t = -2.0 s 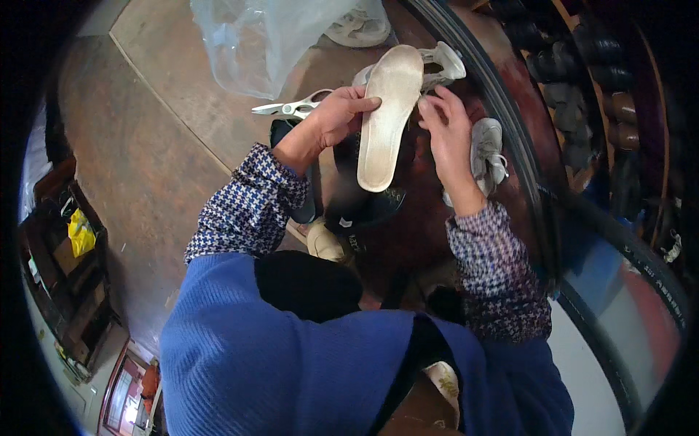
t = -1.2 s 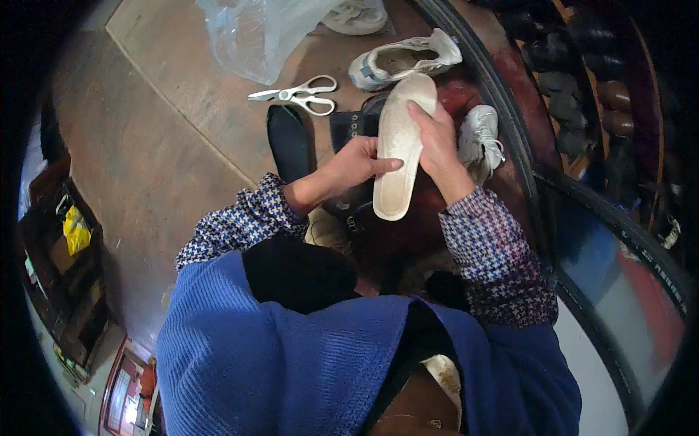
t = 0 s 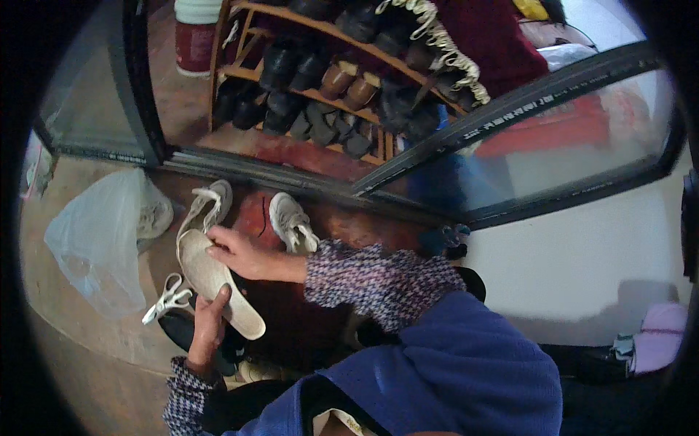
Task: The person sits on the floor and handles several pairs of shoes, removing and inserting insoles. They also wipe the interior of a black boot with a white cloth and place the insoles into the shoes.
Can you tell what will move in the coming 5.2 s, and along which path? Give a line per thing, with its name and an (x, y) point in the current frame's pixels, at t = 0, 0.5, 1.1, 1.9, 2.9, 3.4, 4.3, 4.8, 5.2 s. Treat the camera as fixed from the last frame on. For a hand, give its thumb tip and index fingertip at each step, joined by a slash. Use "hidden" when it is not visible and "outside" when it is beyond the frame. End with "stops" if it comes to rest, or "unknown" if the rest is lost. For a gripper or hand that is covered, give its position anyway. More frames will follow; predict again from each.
beige insole: (218, 283) (210, 286) (216, 287) (216, 268) outside (154, 173) (208, 252) (317, 188) (262, 261)
black lace-up boot: (229, 332) (229, 332) (229, 332) (229, 332) (229, 332) (229, 332) (229, 332) (229, 332) (207, 286)
maroon fringed cloth: (486, 44) (482, 33) (490, 8) outside hidden hidden (356, 72) (356, 72) hidden
left hand: (224, 287)/(227, 278) (215, 291)/(217, 286) (225, 290)/(226, 285) (219, 279)/(220, 274) outside (167, 142)/(170, 144) (213, 261)/(215, 250) (268, 267)/(264, 237) (225, 318)/(225, 291)
right hand: (215, 249)/(213, 241) (462, 65)/(460, 68) (548, 20)/(544, 19) (499, 46)/(506, 44) unknown

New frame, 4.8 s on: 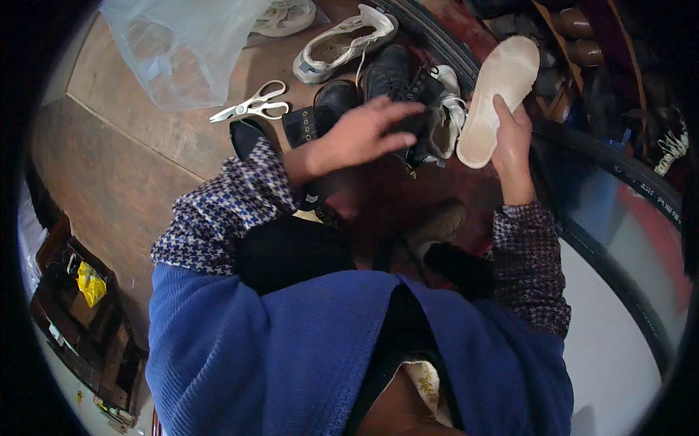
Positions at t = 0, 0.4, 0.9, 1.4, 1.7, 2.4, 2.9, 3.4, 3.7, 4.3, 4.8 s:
beige insole: (495, 100) (409, 136) (356, 156) (371, 156) (383, 157) (419, 199) (378, 184) (361, 191) (347, 200) (338, 177) (360, 212)
black lace-up boot: (325, 122) (324, 128) (314, 134) (320, 144) (318, 151) (324, 139) (319, 130) (320, 130) (318, 131) (326, 127) (304, 132)
left hand: (412, 144)/(420, 112) (332, 169)/(345, 143) (320, 163)/(330, 152) (310, 173)/(317, 164) (308, 114)/(320, 117) (348, 141)/(347, 147) (375, 145)/(371, 146) (373, 163)/(366, 159) (368, 167)/(363, 162) (303, 114)/(327, 119) (279, 132)/(297, 108)
right hand: (492, 97)/(487, 86) (410, 130)/(400, 119) (353, 152)/(345, 141) (371, 153)/(365, 140) (382, 155)/(375, 138) (420, 188)/(416, 171) (379, 175)/(379, 174) (360, 153)/(355, 158) (351, 154)/(351, 155) (342, 149)/(332, 157) (344, 140)/(331, 147)

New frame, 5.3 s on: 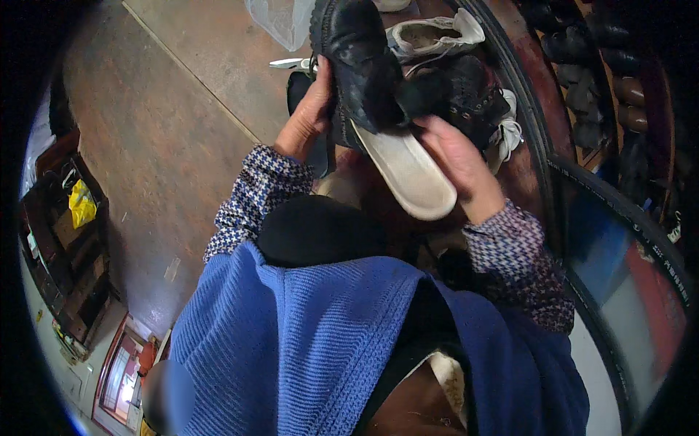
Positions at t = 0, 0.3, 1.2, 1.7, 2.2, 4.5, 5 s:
beige insole: (393, 155) (407, 179) (422, 132) hidden hidden (359, 96) (359, 96)
black lace-up boot: (366, 76) (368, 79) (295, 118) (307, 122) (363, 131) hidden hidden
left hand: (324, 50)/(361, 62) (324, 56)/(362, 68) (270, 131)/(300, 125) (292, 119)/(320, 114) (324, 119)/(348, 100) unknown
right hand: (414, 117)/(391, 121) (420, 172)/(403, 151) (443, 146)/(446, 137) (501, 149)/(500, 147) (505, 142)/(503, 138) (484, 116)/(485, 110) (460, 111)/(457, 109)

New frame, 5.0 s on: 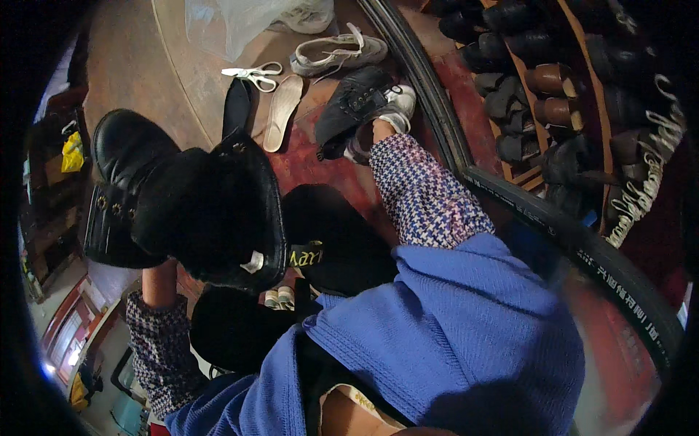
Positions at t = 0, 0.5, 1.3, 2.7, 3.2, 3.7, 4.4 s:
beige insole: hidden hidden (390, 143) (273, 208) (296, 207) (277, 223) hidden
black lace-up boot: hidden hidden (260, 177) (242, 162) stops
right hand: (368, 123)/(368, 122) (356, 126)/(354, 125) (407, 163)/(396, 157) (276, 211)/(271, 214) (293, 169)/(284, 171) (279, 172)/(269, 171) (283, 169)/(280, 169)

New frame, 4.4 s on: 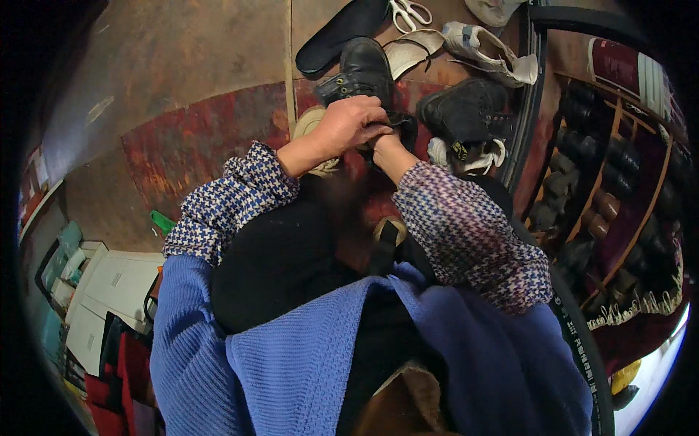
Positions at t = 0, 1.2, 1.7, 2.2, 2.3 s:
black lace-up boot: (365, 85) (367, 98) (367, 99) (378, 110) (367, 101)
left hand: (383, 129)/(382, 120) (347, 80)/(347, 56) (341, 88)/(342, 59) (374, 107)/(382, 94) (339, 66)/(335, 50)
right hand: (365, 112)/(358, 109) (383, 132)/(392, 131) (395, 137)/(395, 135) (408, 139)/(405, 133) (400, 141)/(397, 134)

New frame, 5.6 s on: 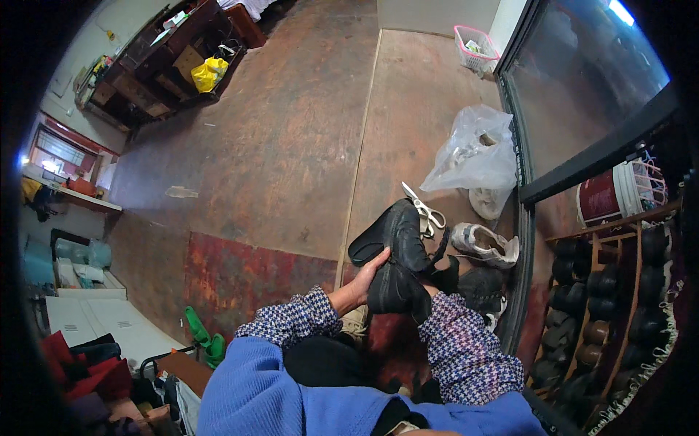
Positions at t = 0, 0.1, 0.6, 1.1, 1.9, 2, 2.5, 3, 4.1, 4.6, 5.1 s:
black lace-up boot: (401, 262) (401, 261) (400, 257) (401, 255) (402, 257) (403, 259) (392, 264) (372, 271) (408, 310) (405, 307) (398, 303)
left hand: (387, 248)/(405, 256) (387, 248)/(405, 258) (384, 248)/(400, 248) (385, 247)/(395, 240) (376, 244)/(396, 251) (378, 243)/(399, 251) (362, 247)/(386, 253) (356, 243)/(380, 244) (399, 294)/(405, 300) (394, 308)/(404, 308) (386, 313)/(388, 322)

